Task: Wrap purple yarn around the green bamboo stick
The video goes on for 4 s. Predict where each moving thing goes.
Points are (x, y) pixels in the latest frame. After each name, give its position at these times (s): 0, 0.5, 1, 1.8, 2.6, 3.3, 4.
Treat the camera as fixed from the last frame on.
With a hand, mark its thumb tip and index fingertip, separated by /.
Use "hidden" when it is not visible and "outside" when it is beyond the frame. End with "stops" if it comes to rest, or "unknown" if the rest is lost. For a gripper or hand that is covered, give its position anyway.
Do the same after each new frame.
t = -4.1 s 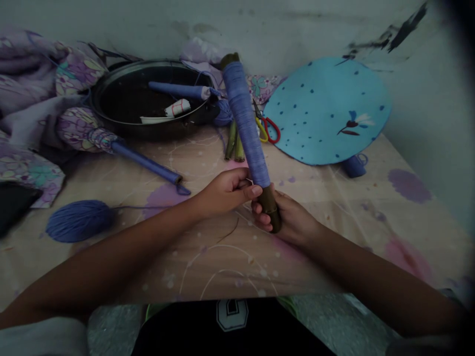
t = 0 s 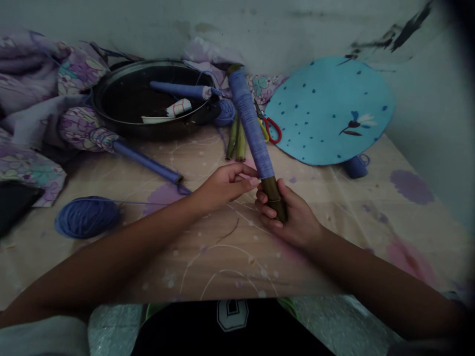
green bamboo stick wrapped in purple yarn: (257, 143) (248, 144) (244, 152) (243, 130) (245, 141) (245, 133) (247, 136)
right hand: (275, 178)/(262, 191) (270, 183)/(256, 199) (275, 184)/(263, 203) (270, 181)/(260, 194) (270, 182)/(257, 191) (270, 183)/(258, 190) (271, 190)/(259, 195)

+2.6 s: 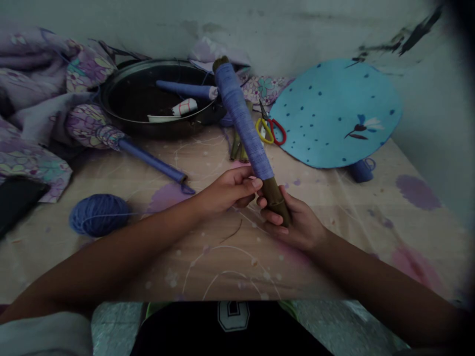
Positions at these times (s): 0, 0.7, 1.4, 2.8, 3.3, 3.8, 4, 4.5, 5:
green bamboo stick wrapped in purple yarn: (252, 142) (253, 134) (254, 137) (249, 143) (254, 133) (248, 146) (255, 143) (252, 157) (255, 147)
left hand: (270, 182)/(266, 184) (270, 188)/(264, 183) (274, 186)/(274, 181) (275, 192)/(266, 190) (273, 189)/(265, 187) (271, 191)/(266, 188) (274, 190)/(267, 188) (275, 193)/(268, 191) (274, 196)/(268, 193)
right hand: (276, 184)/(263, 193) (275, 185)/(263, 192) (276, 192)/(265, 197) (276, 186)/(260, 205) (273, 185)/(265, 198) (278, 187)/(264, 195) (274, 185)/(263, 199) (283, 185)/(264, 195) (266, 190)/(260, 202)

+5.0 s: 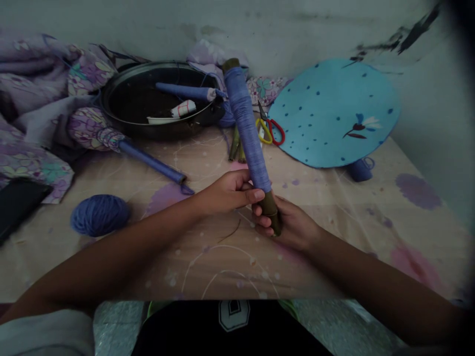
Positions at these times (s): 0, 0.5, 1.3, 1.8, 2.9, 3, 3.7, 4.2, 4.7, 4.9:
green bamboo stick wrapped in purple yarn: (252, 147) (256, 154) (255, 145) (249, 144) (243, 147) (242, 146) (247, 153) (248, 148) (245, 149) (244, 149)
left hand: (271, 195)/(265, 192) (272, 191)/(261, 190) (275, 190)/(264, 188) (274, 182)/(260, 181) (268, 181)/(259, 179) (269, 181)/(259, 179) (268, 186)/(262, 182) (264, 186)/(259, 182) stops
right hand: (264, 189)/(258, 202) (269, 191)/(254, 197) (268, 187)/(259, 196) (271, 187)/(259, 195) (274, 179)/(257, 191) (273, 184)/(259, 192) (277, 179)/(261, 189) (268, 183)/(256, 194) (266, 184)/(253, 198) (270, 184)/(255, 196)

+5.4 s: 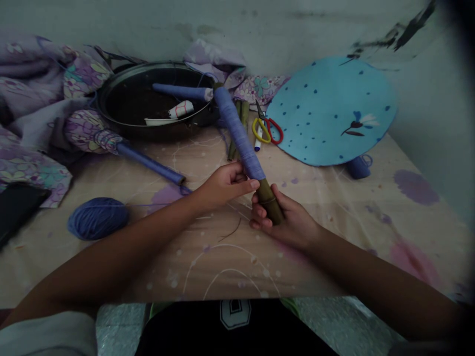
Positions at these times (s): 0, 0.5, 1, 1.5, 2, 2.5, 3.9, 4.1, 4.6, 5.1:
green bamboo stick wrapped in purple yarn: (247, 153) (249, 158) (251, 148) (263, 136) (265, 134) (255, 147) (256, 153) (251, 160) (257, 163) (258, 166)
left hand: (262, 186)/(254, 182) (263, 190)/(254, 185) (261, 181)/(261, 184) (259, 182)/(260, 178) (262, 186)/(252, 188) (265, 187)/(260, 189) (265, 194)/(266, 194) (267, 193)/(262, 196) (267, 197)/(264, 201) (267, 194)/(265, 199)
right hand: (269, 181)/(255, 200) (270, 192)/(256, 196) (268, 194)/(255, 199) (267, 196)/(267, 192) (271, 195)/(263, 190) (268, 192)/(256, 195) (265, 186)/(259, 202) (272, 181)/(259, 201) (269, 191)/(259, 206) (270, 191)/(261, 205)

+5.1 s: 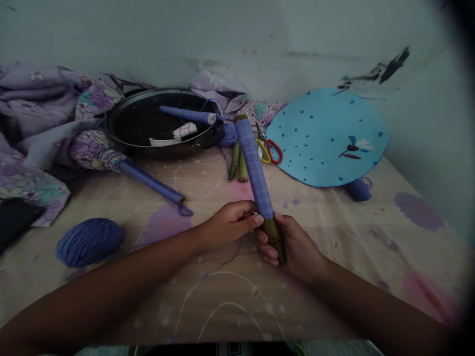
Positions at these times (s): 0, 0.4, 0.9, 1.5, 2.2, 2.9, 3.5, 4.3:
left hand: (269, 220)/(267, 223) (269, 218)/(267, 219) (267, 216)/(262, 215) stops

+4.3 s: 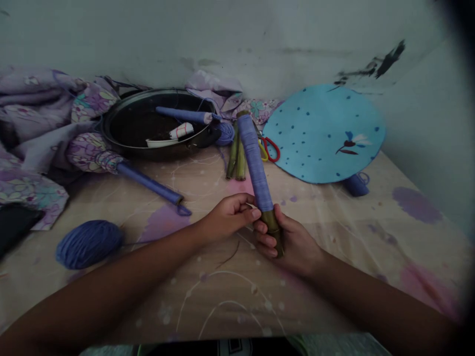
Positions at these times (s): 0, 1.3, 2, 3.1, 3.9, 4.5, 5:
green bamboo stick wrapped in purple yarn: (259, 183) (251, 182) (253, 188) (249, 187) (248, 186) (248, 188) (249, 184)

